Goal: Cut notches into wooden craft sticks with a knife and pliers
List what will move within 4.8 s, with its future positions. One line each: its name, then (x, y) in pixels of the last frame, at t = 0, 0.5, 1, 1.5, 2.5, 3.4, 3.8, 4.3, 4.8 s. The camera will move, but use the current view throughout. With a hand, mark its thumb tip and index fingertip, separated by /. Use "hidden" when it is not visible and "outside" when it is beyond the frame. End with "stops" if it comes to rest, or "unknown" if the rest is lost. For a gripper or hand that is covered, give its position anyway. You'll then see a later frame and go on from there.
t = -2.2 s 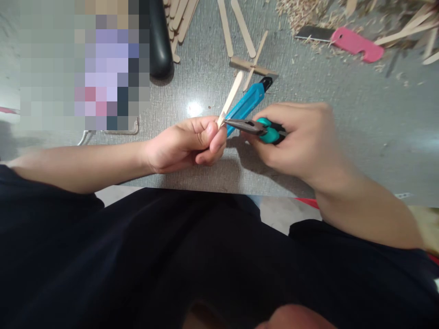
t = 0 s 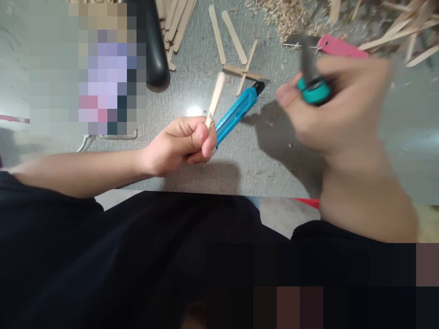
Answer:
teal-handled needle-nose pliers: (256, 138) (256, 139) (253, 150) (250, 155) (250, 160) (267, 127) (266, 133) (270, 142) (269, 144)
notched wooden craft stick: (214, 104) (214, 122) (212, 167) (211, 177) (215, 182) (212, 119) (223, 124) (228, 137) (229, 138)
left hand: (225, 135)/(196, 159) (227, 134)/(206, 156) (218, 155)/(207, 165) (212, 158)/(209, 164) (206, 163)/(207, 164) (214, 135)/(195, 149) (215, 135)/(190, 144) (217, 146)/(202, 153) (219, 146)/(199, 156)

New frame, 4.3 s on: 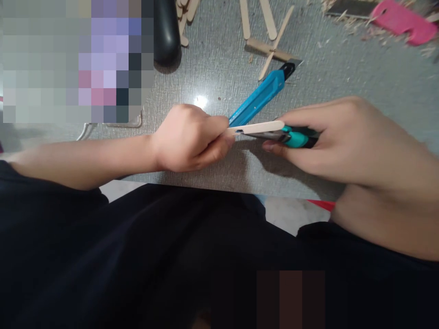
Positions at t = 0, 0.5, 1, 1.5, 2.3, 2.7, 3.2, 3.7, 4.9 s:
teal-handled needle-nose pliers: (292, 137) (289, 139) (286, 144) (296, 117) (284, 112) (299, 101) (330, 72) (287, 109) (334, 80)
notched wooden craft stick: (244, 129) (246, 130) (250, 126) (245, 104) (205, 40) (200, 34) (210, 51) (238, 107) (231, 96)
left hand: (230, 140)/(211, 146) (234, 140)/(209, 150) (235, 140)/(207, 156) (238, 117)/(204, 144) (250, 117)/(196, 106) (239, 109)/(187, 98) (226, 93)/(196, 110) (240, 120)/(206, 139) (234, 112)/(202, 140)
right hand: (273, 146)/(279, 151) (264, 149)/(274, 153) (253, 152)/(269, 160) (286, 115)/(292, 120) (268, 120)/(273, 108) (288, 110)/(285, 95) (289, 92)/(309, 75) (260, 116)/(270, 110) (301, 100)/(317, 77)

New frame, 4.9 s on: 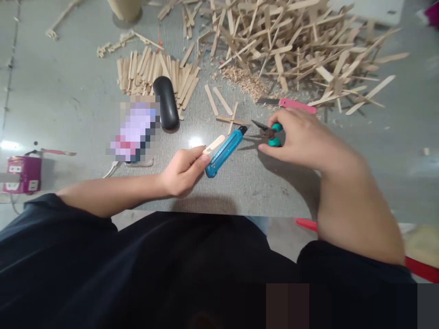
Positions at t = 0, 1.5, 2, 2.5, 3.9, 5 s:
teal-handled needle-nose pliers: (274, 135) (290, 139) stops
notched wooden craft stick: (212, 147) (213, 141) (182, 130) (185, 144) (198, 133) (208, 150)
cross of interlocked craft sticks: (233, 122) (228, 124) (218, 147) (208, 158) (238, 136) (233, 148)
left hand: (214, 155)/(197, 173) (210, 149)/(203, 166) (208, 146)/(198, 141) (217, 159)/(207, 157) (198, 135)/(198, 155) (215, 145)/(198, 165)
right hand: (262, 146)/(266, 133) (228, 128)/(228, 130) (221, 151)/(213, 158) (211, 160)/(205, 170) (231, 140)/(242, 140) (221, 151)/(239, 147)

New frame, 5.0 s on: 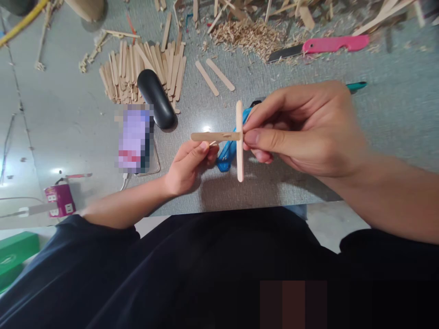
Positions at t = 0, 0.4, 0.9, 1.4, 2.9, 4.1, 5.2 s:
notched wooden craft stick: (211, 144) (214, 144) (217, 147) (219, 145) (218, 142) (221, 148) (229, 133)
cross of interlocked craft sticks: (239, 137) (242, 137) (242, 140) (225, 152) (219, 151) (219, 154) (220, 141)
left hand: (217, 138)/(205, 163) (220, 142)/(204, 164) (212, 145)/(203, 170) (207, 149)/(201, 169) (207, 141)/(202, 167) (215, 150)/(208, 172) (230, 147)/(228, 161)
right hand: (224, 145)/(247, 134) (224, 144)/(252, 136) (223, 150)/(249, 141) (211, 164)/(233, 156) (214, 156)/(215, 155) (216, 162)/(213, 159) (216, 152)/(223, 145)

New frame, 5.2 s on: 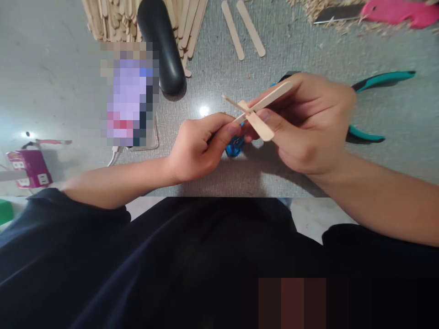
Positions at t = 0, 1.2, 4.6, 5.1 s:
notched wooden craft stick: (257, 107) (241, 92) hidden hidden
cross of interlocked craft sticks: (250, 114) (235, 105) hidden hidden
blue utility knife: (252, 123) (252, 123) (244, 113) hidden
left hand: (258, 125)/(243, 144) (246, 115)/(234, 135) unknown
right hand: (246, 127)/(249, 122) (236, 123)/(242, 121) (236, 114)/(225, 124) unknown

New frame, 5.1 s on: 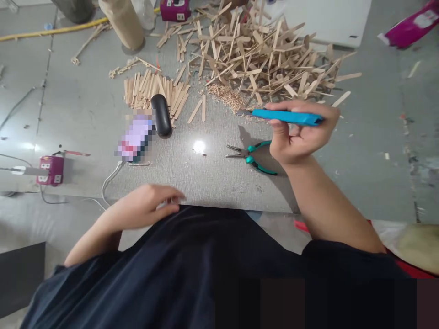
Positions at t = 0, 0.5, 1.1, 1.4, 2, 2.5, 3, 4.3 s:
teal-handled needle-nose pliers: (254, 155) (254, 155) (254, 156) (262, 142) (266, 137) (274, 131) (276, 132) (335, 99)
blue utility knife: (285, 116) (276, 137) (255, 145) (273, 134) (282, 130) (292, 127) (294, 128) (363, 100)
plain wooden craft stick: (195, 111) (199, 104) (173, 139) (179, 152) (203, 155) (229, 146) (205, 143) (245, 122)
left hand: (180, 197)/(183, 198) (192, 113)/(191, 112) (168, 146)/(171, 143) (174, 160)/(175, 165) (190, 157)/(194, 160) (221, 138)/(219, 144) (200, 135)/(196, 142) (238, 119)/(239, 123)
right hand: (272, 124)/(286, 114) (264, 143)/(263, 130) (260, 149)/(255, 149) (278, 140)/(266, 129) (288, 136)/(276, 128) (301, 128)/(278, 121) (306, 126)/(278, 119) (347, 92)/(327, 91)

